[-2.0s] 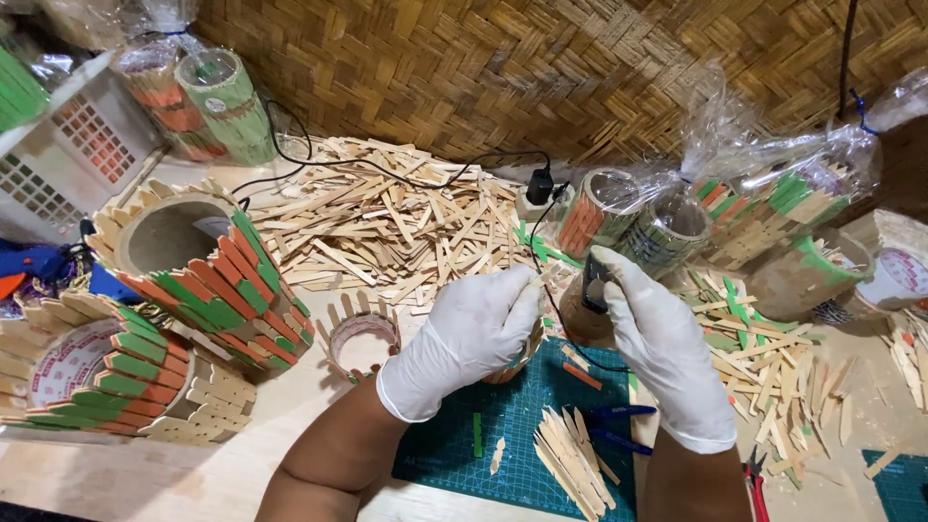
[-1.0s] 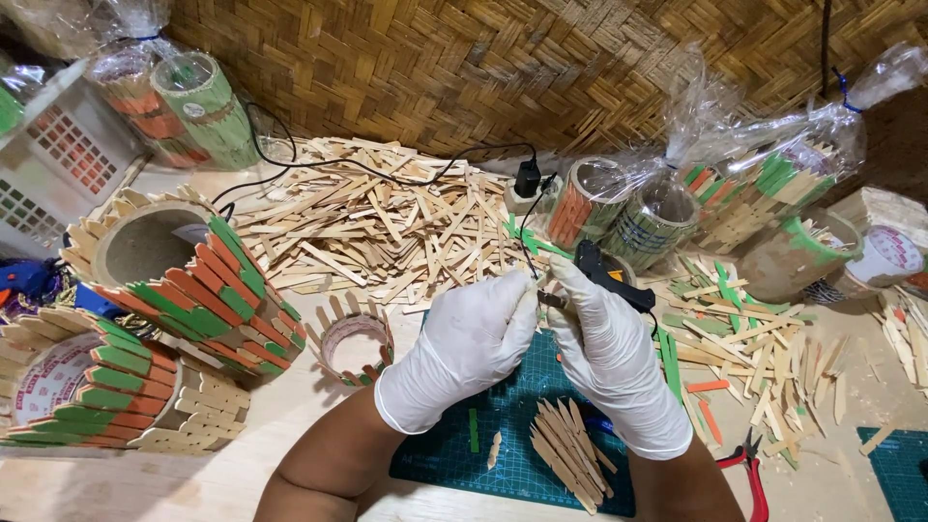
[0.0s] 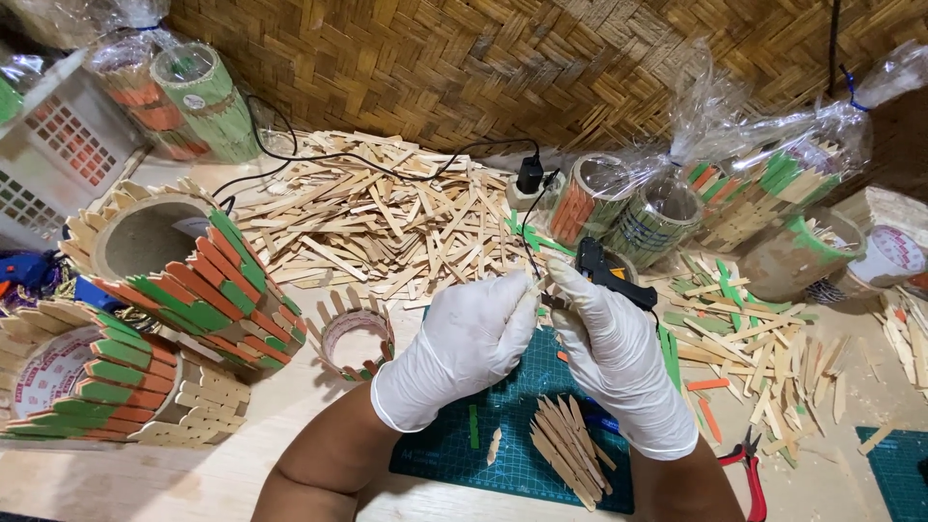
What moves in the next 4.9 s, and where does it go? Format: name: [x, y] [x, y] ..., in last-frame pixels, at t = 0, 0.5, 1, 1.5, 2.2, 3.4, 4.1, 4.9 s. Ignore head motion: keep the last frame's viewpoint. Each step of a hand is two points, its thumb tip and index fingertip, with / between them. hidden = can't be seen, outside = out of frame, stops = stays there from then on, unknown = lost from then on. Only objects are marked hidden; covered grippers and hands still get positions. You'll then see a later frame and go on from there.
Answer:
left hand: [536, 295]/[520, 319] [536, 299]/[524, 316] [541, 303]/[534, 319] [544, 299]/[534, 318] [544, 308]/[534, 323] [550, 309]/[536, 327] [543, 302]/[536, 316] [542, 311]/[548, 304]
right hand: [560, 305]/[548, 256] [559, 309]/[548, 262] [565, 308]/[551, 266] [564, 296]/[543, 269] [557, 308]/[555, 279] [557, 305]/[553, 285] [568, 306]/[568, 279] [584, 310]/[561, 288]

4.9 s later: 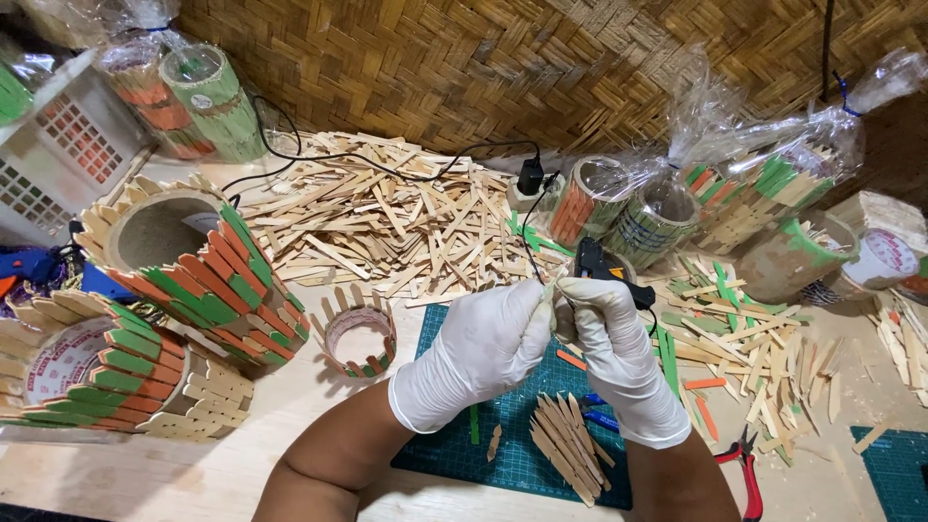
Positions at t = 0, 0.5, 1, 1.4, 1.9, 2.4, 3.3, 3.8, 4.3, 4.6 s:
left hand: [544, 307]/[550, 301] [540, 301]/[543, 301] [546, 308]/[551, 308] [543, 309]/[545, 315] [547, 323]/[544, 305] [544, 330]/[541, 323] [554, 307]/[534, 331] [557, 314]/[535, 329] [561, 319]/[529, 338] [558, 321]/[534, 340]
right hand: [585, 307]/[562, 286] [574, 313]/[556, 286] [578, 310]/[561, 288] [578, 309]/[560, 284] [572, 330]/[554, 283] [570, 325]/[555, 283] [575, 316]/[553, 286] [576, 317]/[555, 290] [583, 324]/[565, 276] [576, 321]/[571, 274]

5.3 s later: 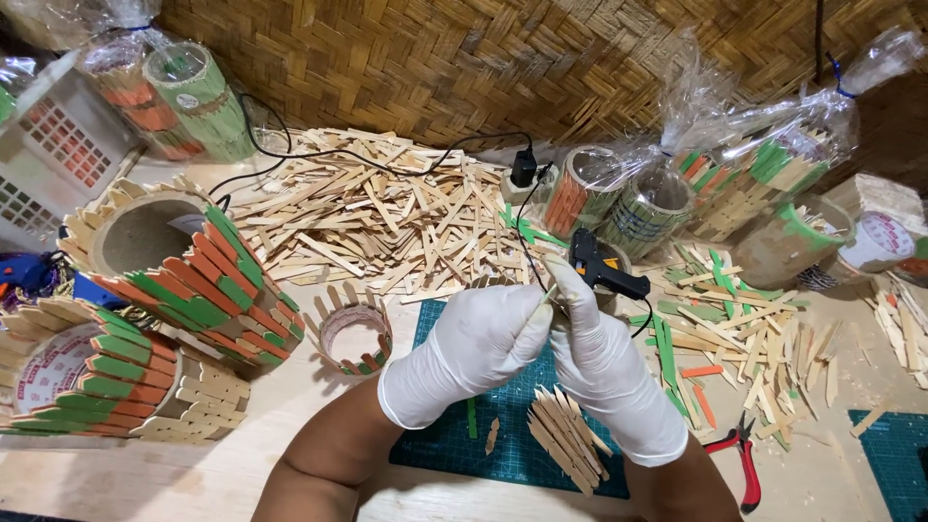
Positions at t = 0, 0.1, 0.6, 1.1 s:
left hand: [551, 305]/[530, 334] [543, 303]/[530, 334] [547, 313]/[532, 316] [546, 313]/[536, 312]
right hand: [554, 319]/[551, 259] [549, 316]/[553, 260] [558, 334]/[550, 263] [574, 324]/[569, 253]

